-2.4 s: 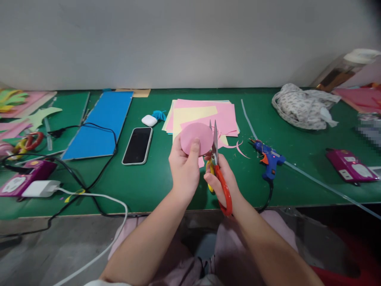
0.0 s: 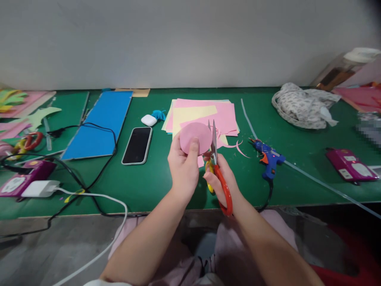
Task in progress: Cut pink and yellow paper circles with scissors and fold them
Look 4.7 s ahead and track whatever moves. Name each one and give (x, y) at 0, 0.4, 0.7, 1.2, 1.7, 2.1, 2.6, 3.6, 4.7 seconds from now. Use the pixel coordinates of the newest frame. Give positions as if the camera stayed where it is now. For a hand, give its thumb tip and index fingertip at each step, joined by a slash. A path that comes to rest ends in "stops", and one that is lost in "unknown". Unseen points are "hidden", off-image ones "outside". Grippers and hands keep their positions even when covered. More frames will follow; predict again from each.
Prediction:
pink paper circle: (195, 139) (196, 139) (196, 139) (196, 138) (196, 138) (195, 137) (194, 137) (205, 142) (222, 150)
scissors with red and yellow handles: (215, 163) (216, 163) (216, 162) (216, 162) (216, 163) (216, 163) (216, 163) (228, 158) (245, 153)
left hand: (198, 137)/(194, 132) (198, 137)/(193, 132) (198, 136)/(193, 132) (198, 137)/(193, 131) (198, 136)/(193, 130) (197, 135)/(192, 128) (197, 135)/(191, 127) (209, 140)/(204, 135) (220, 156)/(214, 132)
right hand: (203, 171)/(203, 154) (204, 169)/(203, 156) (204, 169)/(203, 156) (205, 168)/(203, 156) (205, 168)/(204, 157) (206, 168)/(203, 156) (206, 168)/(203, 157) (215, 161)/(215, 148) (225, 156)/(235, 140)

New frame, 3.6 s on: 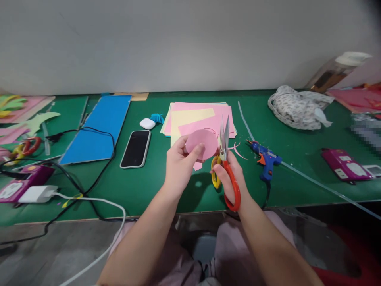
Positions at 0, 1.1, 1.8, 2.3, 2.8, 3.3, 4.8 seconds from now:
pink paper circle: (202, 145) (218, 152) (213, 167) (211, 160) (209, 161) (208, 160) (203, 155)
scissors with red and yellow handles: (224, 160) (242, 155) (236, 155) (238, 155) (233, 158) (231, 158) (240, 156)
left hand: (205, 143)/(201, 138) (217, 158)/(211, 134) (205, 158)/(213, 139) (206, 149)/(205, 138) (211, 152)/(209, 153) (212, 149)/(207, 155) (209, 153)/(205, 135)
right hand: (212, 164)/(212, 150) (222, 158)/(232, 142) (219, 160)/(226, 142) (219, 159)/(227, 142) (216, 163)/(221, 143) (214, 164)/(219, 145) (222, 158)/(229, 142)

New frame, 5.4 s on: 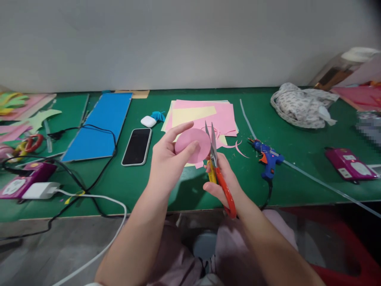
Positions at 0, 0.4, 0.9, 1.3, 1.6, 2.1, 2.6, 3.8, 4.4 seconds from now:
pink paper circle: (193, 146) (193, 146) (194, 146) (192, 146) (191, 145) (190, 145) (189, 144) (185, 142) (183, 142)
left hand: (199, 143)/(192, 124) (199, 142)/(193, 124) (199, 143)/(194, 125) (197, 142)/(192, 124) (198, 141)/(192, 124) (197, 140)/(190, 123) (195, 140)/(188, 123) (190, 139)/(184, 120) (189, 138)/(182, 120)
right hand: (203, 186)/(203, 154) (203, 186)/(203, 156) (204, 182)/(202, 157) (204, 179)/(202, 159) (204, 179)/(202, 159) (203, 177)/(202, 159) (202, 177)/(201, 160) (202, 177)/(200, 162) (201, 177)/(198, 163)

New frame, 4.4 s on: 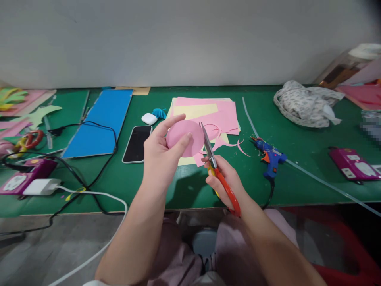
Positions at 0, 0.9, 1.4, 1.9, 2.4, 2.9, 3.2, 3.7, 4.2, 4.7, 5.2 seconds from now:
pink paper circle: (185, 139) (183, 138) (181, 137) (180, 137) (181, 137) (205, 152) (213, 154) (214, 150) (216, 157) (214, 162) (223, 151)
scissors with red and yellow handles: (215, 167) (214, 167) (214, 167) (213, 167) (217, 164) (238, 155) (240, 155) (243, 153) (245, 152) (237, 155) (242, 154)
left hand: (191, 135)/(184, 117) (189, 134)/(181, 116) (187, 133)/(179, 115) (186, 132)/(178, 114) (188, 132)/(179, 114) (211, 152)/(209, 133) (218, 159)/(215, 134) (212, 152)/(210, 138) (215, 155)/(212, 143) (214, 152)/(211, 139) (217, 153)/(207, 126)
right hand: (204, 175)/(200, 161) (203, 175)/(200, 164) (202, 176)/(200, 165) (202, 176)/(200, 165) (209, 177)/(203, 157) (223, 160)/(225, 145) (221, 160)/(227, 144) (224, 157)/(231, 140) (227, 156)/(233, 138) (217, 162)/(223, 143) (223, 159)/(232, 140)

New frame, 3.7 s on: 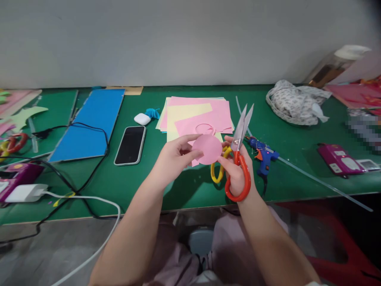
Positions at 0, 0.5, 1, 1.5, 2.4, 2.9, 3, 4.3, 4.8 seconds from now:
pink paper circle: (207, 149) (209, 157) (207, 161) (215, 151) (213, 154) (209, 156) (211, 155) (186, 142) (202, 150)
scissors with red and yellow handles: (235, 152) (237, 151) (229, 154) (235, 152) (236, 152) (233, 155) (234, 154) (210, 164) (226, 157)
left hand: (205, 152)/(203, 138) (208, 155)/(205, 142) (207, 152)/(204, 138) (210, 152)/(200, 125) (210, 149)/(205, 154) (213, 150)/(209, 154) (215, 149)/(210, 157) (189, 137)/(176, 114) (205, 144)/(203, 140)
right hand: (217, 157)/(223, 139) (220, 155)/(226, 137) (210, 161)/(216, 142) (216, 158)/(225, 139) (216, 157)/(225, 138) (214, 158)/(223, 140) (215, 157)/(224, 140) (199, 185)/(198, 153) (211, 158)/(213, 145)

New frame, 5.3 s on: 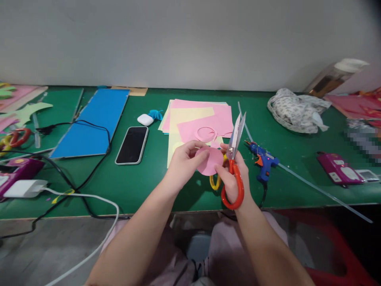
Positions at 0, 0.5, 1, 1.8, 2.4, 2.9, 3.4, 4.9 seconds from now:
pink paper circle: (210, 160) (209, 162) (209, 163) (212, 164) (221, 155) (222, 152) (224, 152) (221, 153)
scissors with red and yellow handles: (230, 160) (229, 160) (231, 159) (232, 158) (243, 155) (240, 156) (242, 156) (239, 159)
left hand: (211, 151)/(208, 150) (208, 148)/(206, 151) (203, 153)/(206, 148) (207, 156)/(210, 144) (215, 154)/(209, 140) (220, 159)/(212, 141) (214, 163)/(211, 138) (217, 163)/(213, 140)
right hand: (212, 165)/(219, 146) (212, 166)/(219, 146) (215, 164)/(221, 147) (215, 164)/(223, 145) (227, 156)/(233, 141) (220, 159)/(231, 142) (223, 159)/(235, 141) (222, 162)/(232, 143)

